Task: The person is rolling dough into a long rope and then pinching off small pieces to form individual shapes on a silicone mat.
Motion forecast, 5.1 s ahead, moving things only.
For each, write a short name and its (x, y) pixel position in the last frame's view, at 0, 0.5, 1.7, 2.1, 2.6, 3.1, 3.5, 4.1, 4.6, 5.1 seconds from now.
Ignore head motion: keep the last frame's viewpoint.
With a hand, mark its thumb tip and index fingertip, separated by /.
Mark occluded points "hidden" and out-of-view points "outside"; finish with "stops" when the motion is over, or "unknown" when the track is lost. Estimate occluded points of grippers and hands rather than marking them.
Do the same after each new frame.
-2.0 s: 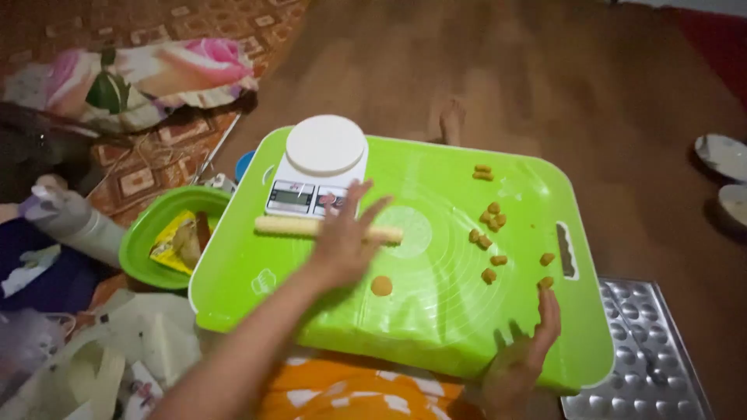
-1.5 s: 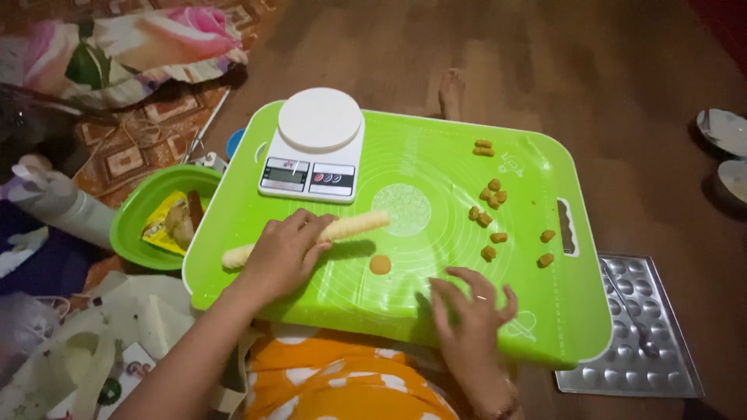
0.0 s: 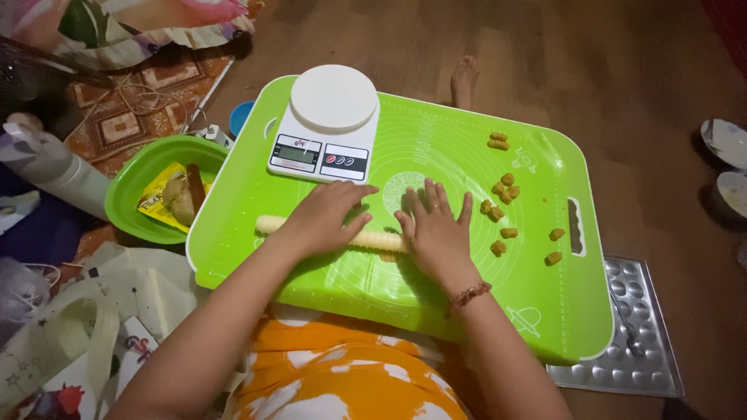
cream ridged rolling pin: (335, 234) (343, 215) (352, 200) stops
small orange dough piece: (389, 254) (389, 254) (389, 255) (390, 255) (392, 254) (395, 262) (417, 218) (429, 223) stops
left hand: (367, 213)/(374, 190) (362, 220)/(369, 217) (374, 256)/(391, 233) (384, 259)/(393, 225) (388, 259)/(394, 232) (400, 266)/(404, 237) (408, 222)/(408, 200) (428, 234)/(429, 216) (428, 239)/(423, 224) (427, 240)/(418, 224)
right hand: (396, 210)/(408, 193) (420, 227)/(417, 225) (399, 259)/(394, 250) (394, 263)/(393, 245) (390, 258)/(390, 237) (400, 265)/(395, 241) (442, 239)/(448, 224) (432, 245)/(444, 225) (441, 242)/(445, 222) (439, 242)/(445, 224)

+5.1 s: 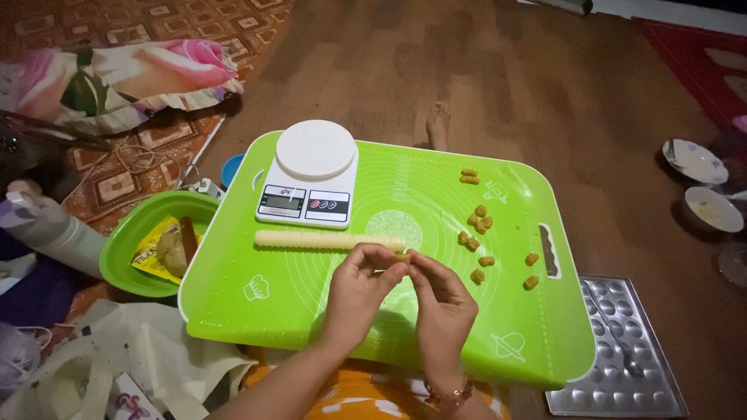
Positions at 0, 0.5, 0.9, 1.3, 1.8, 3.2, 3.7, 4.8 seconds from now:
small orange dough piece: (404, 261) (397, 256) (402, 270) (408, 283) (403, 289) (397, 287) (386, 285) (473, 182)
left hand: (400, 272)/(392, 258) (399, 269)/(389, 252) (386, 271)/(395, 261) (393, 294)/(401, 270) (393, 304)/(401, 275) (384, 285)/(385, 281) (379, 277)/(385, 283) (372, 279)/(376, 269)
right hand: (411, 273)/(416, 256) (396, 291)/(415, 253) (398, 289)/(412, 258) (406, 294)/(409, 269) (400, 306)/(400, 277) (404, 296)/(401, 269) (390, 293)/(390, 269) (471, 179)/(472, 169)

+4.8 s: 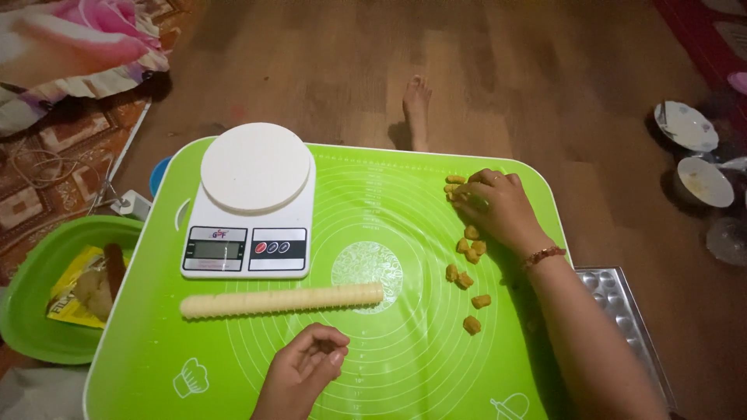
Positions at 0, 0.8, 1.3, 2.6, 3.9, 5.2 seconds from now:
small orange dough piece: (481, 301) (481, 301) (486, 288) outside hidden (356, 396)
left hand: (339, 364)/(344, 347) (336, 354)/(343, 344) (347, 352)/(351, 333) outside/(261, 340) (404, 337)/(391, 264) (276, 343)/(274, 306)
right hand: (456, 207)/(458, 194) (457, 208)/(459, 200) (484, 308)/(488, 300) outside outside/(595, 308) (407, 391)/(393, 372)

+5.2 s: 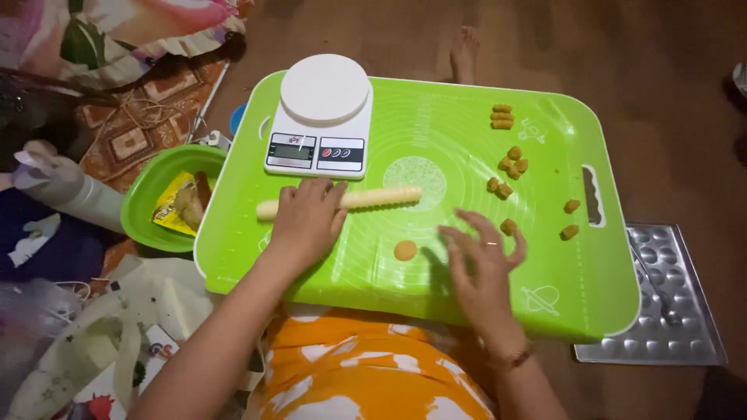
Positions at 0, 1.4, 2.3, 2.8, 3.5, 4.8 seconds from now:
cream ridged rolling pin: (340, 202) (347, 241) (333, 268) (343, 289) (324, 195) (321, 210)
left hand: (342, 210)/(341, 183) (349, 254)/(353, 225) (356, 288)/(366, 256) (355, 308)/(369, 283) (348, 209)/(356, 193) (357, 246)/(360, 232)
right hand: (447, 243)/(436, 230) (463, 183)/(445, 146) (420, 277)/(399, 242) (459, 296)/(428, 269) (417, 242)/(392, 231) (395, 263)/(390, 251)

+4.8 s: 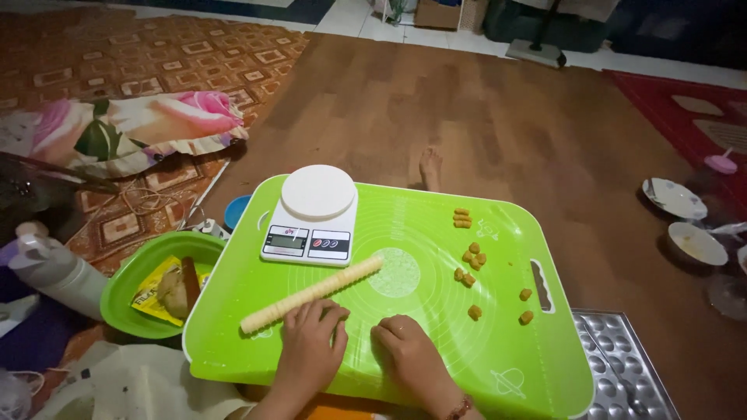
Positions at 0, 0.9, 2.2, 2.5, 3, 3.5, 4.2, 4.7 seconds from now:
small orange dough piece: hidden hidden hidden (391, 301) (411, 246) (412, 256) stops
left hand: (342, 328)/(345, 315) (342, 329)/(345, 319) (342, 330)/(346, 322) (346, 328)/(349, 321) (413, 257)/(410, 241) (406, 259)/(407, 250) (409, 264)/(407, 252) (409, 269)/(405, 251)
right hand: (376, 345)/(372, 333) (388, 356)/(371, 335) (392, 347)/(385, 345) (395, 303)/(387, 299) (421, 253)/(423, 241) (414, 258)/(420, 246) (415, 263)/(421, 253) (413, 267)/(421, 255)

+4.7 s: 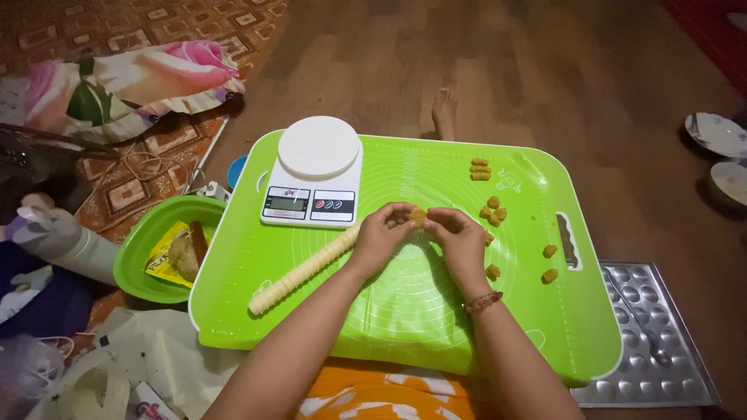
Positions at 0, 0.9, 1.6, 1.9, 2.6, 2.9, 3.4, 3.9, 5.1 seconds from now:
left hand: (419, 228)/(415, 209) (423, 225)/(418, 206) (418, 223)/(413, 218) (416, 217)/(415, 214) (425, 228)/(421, 214) (425, 231)/(423, 217) (423, 231)/(421, 214) (423, 229)/(420, 219) (407, 212)/(419, 213)

